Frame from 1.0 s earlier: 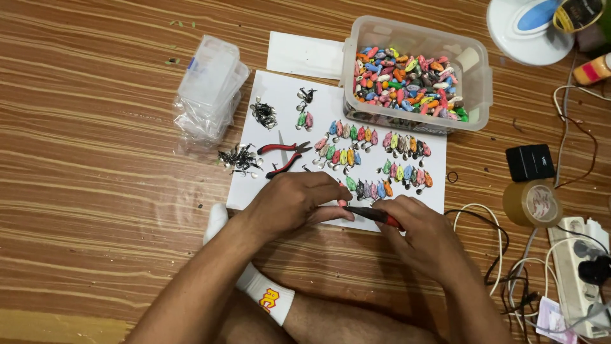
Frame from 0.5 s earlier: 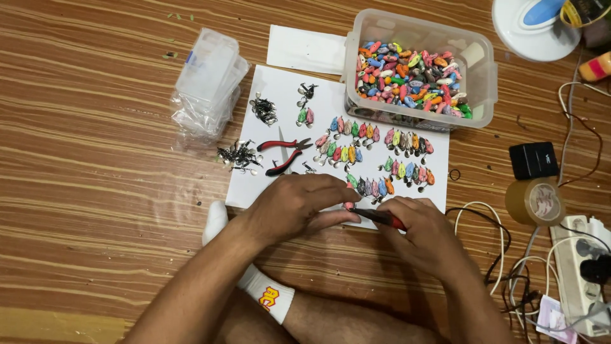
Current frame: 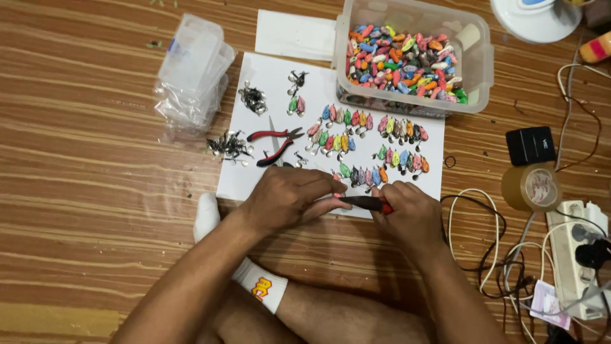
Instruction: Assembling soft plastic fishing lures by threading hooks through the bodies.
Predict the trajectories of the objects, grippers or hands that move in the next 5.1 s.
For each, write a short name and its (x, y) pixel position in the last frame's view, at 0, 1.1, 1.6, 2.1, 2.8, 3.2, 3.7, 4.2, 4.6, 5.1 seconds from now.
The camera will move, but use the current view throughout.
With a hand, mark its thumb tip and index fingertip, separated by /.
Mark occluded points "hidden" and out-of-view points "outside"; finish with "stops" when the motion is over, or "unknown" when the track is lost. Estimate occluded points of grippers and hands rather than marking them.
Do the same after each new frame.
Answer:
red-handled needle-nose pliers: (373, 204) (370, 203) (371, 201) (379, 210) (379, 219) (378, 220) (357, 192) (327, 203) (339, 216) (339, 216)
pink soft plastic lure with hook: (337, 192) (334, 185) (322, 165) (346, 187) (358, 210) (358, 224) (333, 163) (341, 174) (361, 183) (367, 184)
left hand: (342, 200)/(338, 191) (338, 197)/(336, 184) (325, 181)/(329, 167) (346, 204)/(353, 186) (347, 232)/(364, 213) (353, 238)/(365, 227) (332, 175)/(340, 153) (343, 185)/(350, 167) (356, 188)/(363, 174) (363, 196)/(379, 176)
right hand: (376, 194)/(385, 202) (372, 201)/(379, 206) (367, 210)/(373, 204) (365, 214)/(360, 209) (358, 230)/(371, 229) (372, 234)/(384, 233) (355, 203)/(359, 193) (324, 213)/(332, 193) (370, 191)/(374, 176) (377, 190)/(377, 179)

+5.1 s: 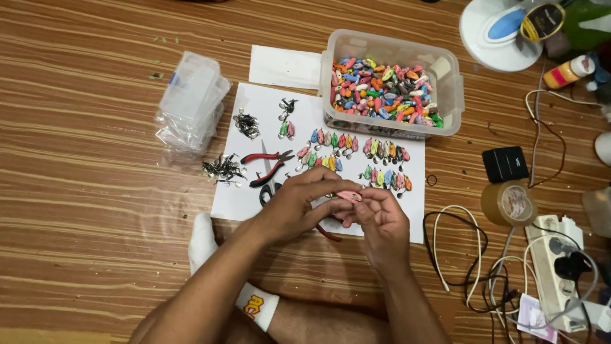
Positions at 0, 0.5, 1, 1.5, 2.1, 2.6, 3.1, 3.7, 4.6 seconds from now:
right hand: (360, 203)/(360, 192) (360, 208)/(366, 195) (351, 220)/(365, 206) (348, 222)/(366, 211) (352, 213)/(357, 193) (355, 211)/(363, 197) (355, 209)/(364, 198) (356, 210)/(373, 199) (356, 214)/(377, 204)

